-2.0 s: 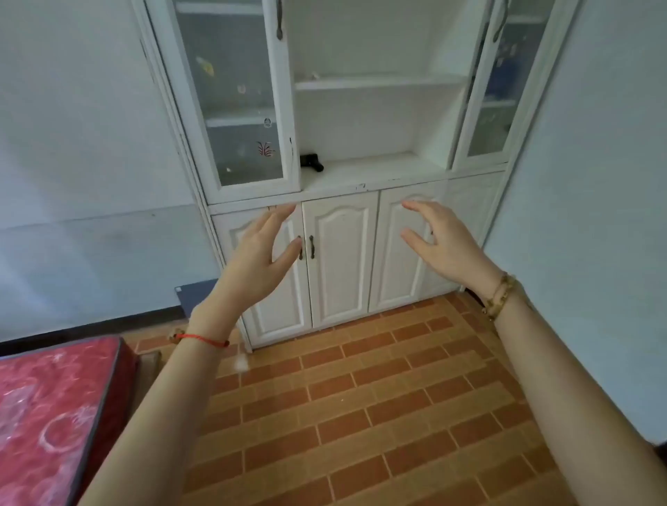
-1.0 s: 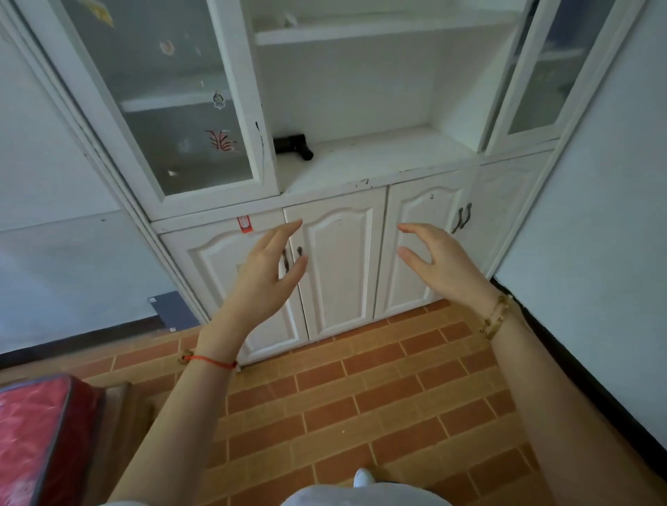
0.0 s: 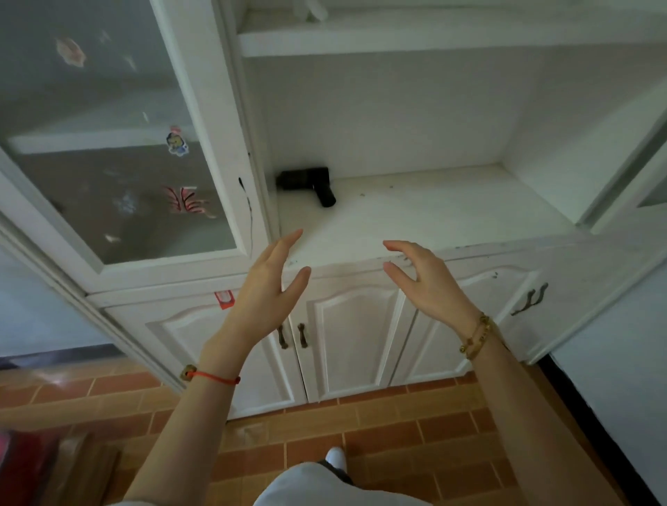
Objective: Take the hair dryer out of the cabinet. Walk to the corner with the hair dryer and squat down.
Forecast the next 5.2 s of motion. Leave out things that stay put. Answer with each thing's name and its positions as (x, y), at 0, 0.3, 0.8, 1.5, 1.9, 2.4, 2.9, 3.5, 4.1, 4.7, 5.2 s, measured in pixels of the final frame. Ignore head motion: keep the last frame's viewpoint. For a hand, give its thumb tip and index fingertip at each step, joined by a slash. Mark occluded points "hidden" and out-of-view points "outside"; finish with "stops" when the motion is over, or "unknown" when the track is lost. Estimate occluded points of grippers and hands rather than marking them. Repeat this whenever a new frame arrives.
black hair dryer: (311, 182) (311, 182) (311, 182) (311, 177) (327, 164) (374, 186) (494, 239) outside outside outside outside
left hand: (308, 266)/(300, 230) (322, 225)/(308, 194) (315, 213)/(299, 197) (308, 206)/(292, 199) (308, 177)/(292, 187) (345, 183)/(343, 193) (458, 228)/(454, 237) outside outside outside outside
right hand: (386, 264)/(385, 242) (367, 214)/(366, 201) (339, 190)/(344, 188) (314, 189)/(328, 191) (332, 181)/(343, 181) (380, 205)/(385, 213) (493, 256)/(483, 262) outside outside outside outside

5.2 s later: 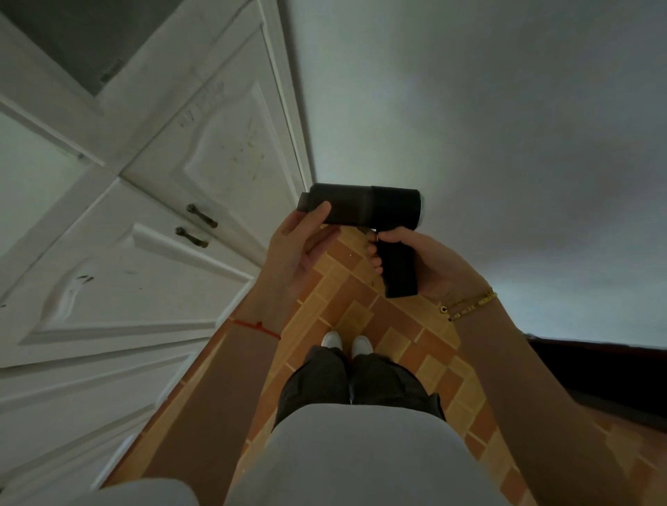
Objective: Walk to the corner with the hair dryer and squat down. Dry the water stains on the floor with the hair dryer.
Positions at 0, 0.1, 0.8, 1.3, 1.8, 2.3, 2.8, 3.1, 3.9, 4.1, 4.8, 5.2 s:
black hair dryer: (375, 212) (376, 210) (358, 246) (354, 262) (355, 263) (358, 268) (354, 270) (343, 269) (334, 269) (339, 268) (362, 258) (357, 259)
left hand: (331, 211)/(331, 209) (337, 210)/(336, 207) (337, 246)/(336, 241) (337, 261)/(337, 257) (338, 264)/(337, 258) (331, 286)/(323, 273) (334, 294)/(325, 276) (332, 295)/(324, 276) (326, 296)/(315, 279) (331, 293)/(322, 276) (346, 292)/(335, 273) (346, 292)/(336, 273)
right hand: (374, 239)/(367, 241) (374, 236)/(369, 238) (355, 255)/(356, 258) (353, 269)/(354, 271) (354, 267)/(351, 269) (355, 271)/(358, 274) (350, 273)/(353, 273) (340, 272)/(343, 273) (331, 273)/(335, 273) (335, 273)/(339, 274) (356, 261)/(363, 257) (352, 263)/(358, 258)

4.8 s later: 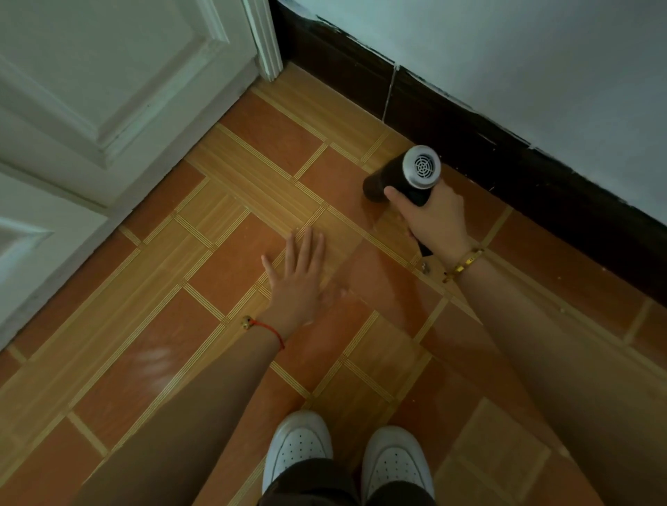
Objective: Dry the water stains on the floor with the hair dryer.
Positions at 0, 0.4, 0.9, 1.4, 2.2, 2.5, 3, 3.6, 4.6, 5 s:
black hair dryer: (405, 179) (389, 183) (408, 203) (473, 231) (464, 223) (457, 203) (443, 176) (387, 142) (278, 92) (256, 103)
left hand: (349, 287)/(320, 233) (348, 289)/(321, 235) (348, 288)/(322, 235) (371, 287)/(355, 229) (388, 285)/(380, 221) (388, 274)/(378, 211) (392, 271)/(377, 211) (336, 215)/(324, 179) (289, 229)/(274, 193) (280, 237)/(264, 202)
right hand: (387, 188)/(406, 180) (373, 195)/(391, 185) (395, 214)/(411, 218) (454, 243)/(471, 235) (442, 234)/(475, 205) (438, 209)/(471, 185) (431, 183)/(465, 153) (380, 158)/(405, 114) (269, 112)/(279, 77) (245, 124)/(257, 91)

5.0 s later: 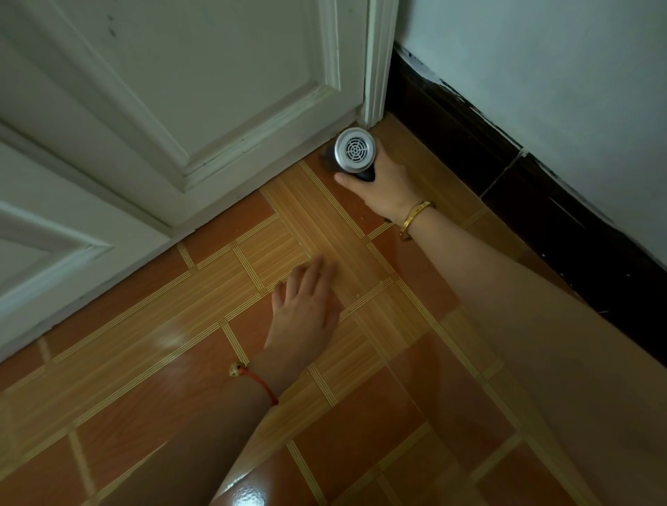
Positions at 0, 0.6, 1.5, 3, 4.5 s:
black hair dryer: (351, 155) (284, 197) (252, 212) (397, 277) outside
left hand: (337, 302)/(330, 258) (303, 321)/(294, 275) (258, 350)/(242, 304) (332, 352)/(324, 300) outside/(637, 448)
right hand: (335, 176)/(355, 142) (273, 218)/(284, 189) (234, 232)/(256, 203) (382, 303)/(407, 277) outside

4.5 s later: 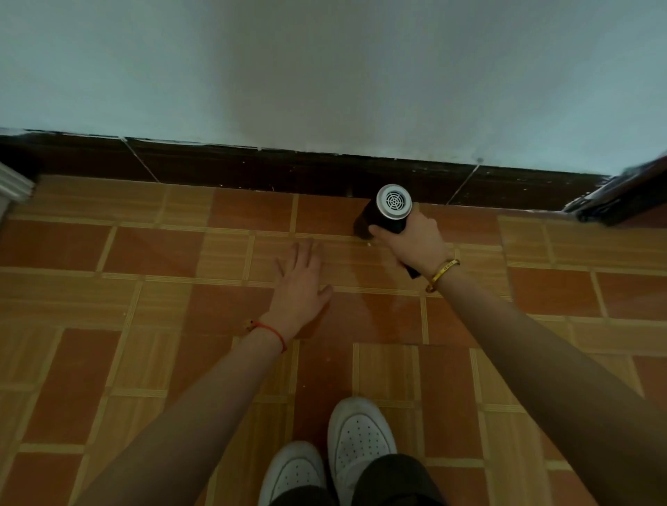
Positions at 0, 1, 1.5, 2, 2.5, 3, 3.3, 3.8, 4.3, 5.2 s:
black hair dryer: (386, 213) (396, 218) (435, 243) (420, 225) (381, 221) (384, 224) (378, 224) (442, 222) (519, 217) (574, 218)
left hand: (331, 283)/(318, 240) (325, 284)/(312, 242) (354, 290)/(348, 248) (372, 291)/(367, 247) (370, 279)/(361, 239) (377, 280)/(370, 237) (368, 281)/(359, 238) (384, 283)/(379, 242) (426, 289)/(426, 248) (453, 291)/(455, 249)
right hand: (371, 225)/(390, 210) (384, 234)/(401, 218) (426, 257)/(440, 251) (414, 239)/(432, 208) (391, 231)/(393, 190) (395, 230)/(397, 189) (394, 229)/(390, 188) (445, 240)/(464, 200) (509, 233)/(536, 212) (552, 226)/(592, 214)

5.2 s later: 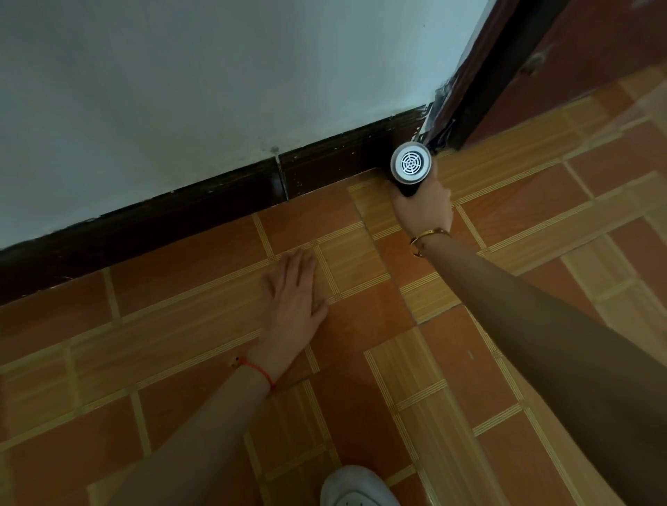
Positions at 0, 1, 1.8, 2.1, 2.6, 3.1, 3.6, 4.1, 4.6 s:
black hair dryer: (409, 167) (367, 260) (246, 316) (217, 344) (198, 376) (165, 457) (131, 484) (45, 470) outside
left hand: (326, 298)/(310, 251) (313, 342)/(280, 285) (196, 365)/(137, 337) (191, 372)/(142, 338) (179, 377)/(135, 343) (118, 444)/(73, 416) (84, 500)/(34, 475) outside outside
right hand: (391, 185)/(425, 155) (362, 288)/(368, 254) (249, 350)/(245, 307) (221, 375)/(214, 329) (204, 407)/(190, 362) (181, 485)/(180, 452) outside/(152, 473) outside/(33, 461) outside

